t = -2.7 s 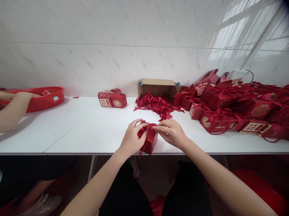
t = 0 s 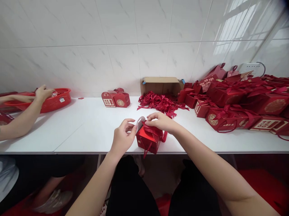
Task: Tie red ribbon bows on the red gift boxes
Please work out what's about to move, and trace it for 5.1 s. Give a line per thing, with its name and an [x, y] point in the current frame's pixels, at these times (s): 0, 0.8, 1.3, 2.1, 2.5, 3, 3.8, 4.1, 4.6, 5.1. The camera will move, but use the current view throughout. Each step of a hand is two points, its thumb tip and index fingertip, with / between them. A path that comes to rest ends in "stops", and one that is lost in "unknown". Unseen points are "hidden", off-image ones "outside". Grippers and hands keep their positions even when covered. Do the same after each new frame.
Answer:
red satin ribbon: [158, 132] [157, 130] [139, 127] [152, 127] [155, 127] [154, 129] [153, 127] [152, 124] stops
left hand: [138, 126]/[136, 122] [141, 123]/[140, 127] [126, 124]/[125, 125] [145, 126]/[137, 132] [144, 127]/[134, 132] [142, 129]/[137, 136] [128, 132]/[132, 128] [118, 124]/[121, 121] [129, 94]/[127, 92] [137, 82]/[136, 86]
right hand: [146, 124]/[148, 126] [142, 122]/[145, 125] [161, 129]/[160, 122] [166, 132]/[172, 129] [174, 130]/[178, 132] [170, 129]/[173, 133] [179, 129]/[176, 129] [184, 121]/[184, 120] [181, 88]/[179, 89] [163, 82]/[160, 87]

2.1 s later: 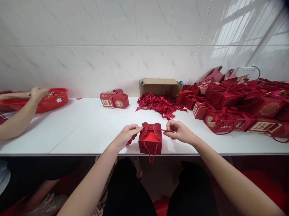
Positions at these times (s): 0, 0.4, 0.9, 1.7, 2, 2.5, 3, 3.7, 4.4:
red satin ribbon: [151, 129] [154, 129] [153, 130] [152, 128] [151, 126] [151, 125] [151, 125] [148, 96] [144, 108]
left hand: [144, 128]/[136, 134] [143, 128]/[133, 134] [141, 131]/[136, 138] [127, 133]/[131, 129] [117, 125]/[120, 122] [129, 96]/[127, 94] [137, 84]/[136, 88] [148, 86]/[146, 92] [144, 98]/[143, 97]
right hand: [165, 134]/[171, 131] [173, 131]/[177, 134] [169, 131]/[172, 135] [178, 131]/[175, 131] [183, 123]/[182, 122] [180, 91]/[179, 92] [163, 84]/[160, 89] [153, 86]/[153, 89] [152, 104]/[144, 104]

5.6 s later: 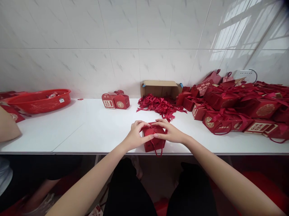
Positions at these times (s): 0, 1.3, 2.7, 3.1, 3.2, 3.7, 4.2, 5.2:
red satin ribbon: [153, 127] [152, 128] [151, 130] [152, 131] [153, 131] [155, 131] [160, 125] [153, 127]
left hand: [154, 136]/[152, 127] [152, 133]/[150, 127] [144, 125]/[136, 134] [148, 131]/[137, 136] [147, 131]/[137, 135] [144, 128]/[137, 130] [155, 124]/[153, 122] [150, 127]/[142, 134]
right hand: [155, 137]/[151, 126] [156, 131]/[164, 132] [159, 126]/[168, 133] [159, 130]/[167, 137] [161, 129]/[169, 137] [169, 129]/[172, 135] [171, 124]/[170, 128] [156, 123]/[154, 125]

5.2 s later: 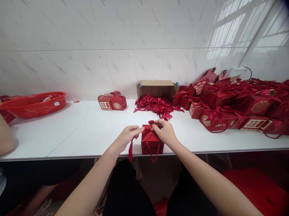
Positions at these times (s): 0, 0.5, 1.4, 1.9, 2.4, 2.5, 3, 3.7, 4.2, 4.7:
red satin ribbon: [149, 128] [152, 125] [150, 127] [150, 128] [151, 125] [151, 127] [150, 132] [149, 133] [150, 135] [149, 137]
left hand: [145, 128]/[138, 136] [153, 111]/[156, 114] [148, 129]/[148, 130] [147, 128]/[146, 129] [151, 128]/[151, 127] [151, 129]/[151, 127] [147, 128]/[151, 128] [142, 127]/[145, 129] [146, 132]/[146, 131] [147, 134]/[144, 134]
right hand: [152, 124]/[150, 126] [149, 127]/[149, 133] [152, 127]/[150, 126] [151, 127]/[149, 130] [152, 124]/[149, 129] [153, 124]/[150, 129] [159, 132]/[157, 124] [157, 132]/[145, 133] [159, 132]/[149, 139] [158, 133]/[146, 139]

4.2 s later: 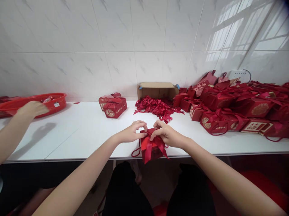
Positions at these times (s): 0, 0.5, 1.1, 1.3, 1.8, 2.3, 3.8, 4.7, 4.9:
red gift box with cord handle: [152, 146] [152, 146] [150, 148] [149, 147] [149, 147] [149, 147] [150, 147] [177, 132] [236, 105]
red satin ribbon: [150, 137] [150, 140] [149, 139] [149, 139] [148, 138] [149, 139] [149, 139] [176, 125] [241, 99]
left hand: [147, 135]/[147, 133] [148, 137]/[144, 137] [150, 132]/[147, 132] [152, 130]/[145, 134] [152, 133]/[146, 134] [151, 138]/[143, 133] [152, 136]/[143, 135] [125, 139]/[119, 132] [125, 138]/[117, 130]
right hand: [160, 135]/[149, 141] [158, 136]/[147, 142] [158, 136]/[147, 143] [156, 134]/[151, 137] [154, 130]/[160, 128] [155, 130]/[157, 127] [158, 130]/[163, 134] [185, 143]/[186, 115] [236, 114]/[272, 96]

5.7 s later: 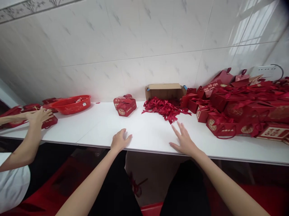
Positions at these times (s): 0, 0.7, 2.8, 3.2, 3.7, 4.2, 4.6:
red gift box with cord handle: [126, 107] [125, 107] [146, 124] stops
red satin ribbon: hidden hidden [185, 110] [182, 107] [175, 96] [162, 108] [157, 122]
left hand: [131, 136]/[127, 130] [128, 109]/[118, 107] [142, 127]/[146, 120] [142, 127]/[146, 120] [143, 125]/[145, 120] [144, 119]/[147, 118] [145, 118]/[148, 116]
right hand: [172, 141]/[173, 127] [171, 142]/[169, 135] [184, 109]/[185, 109] [183, 106]/[187, 101] [182, 80]/[181, 75] [158, 98]/[159, 95] [150, 114]/[148, 116]

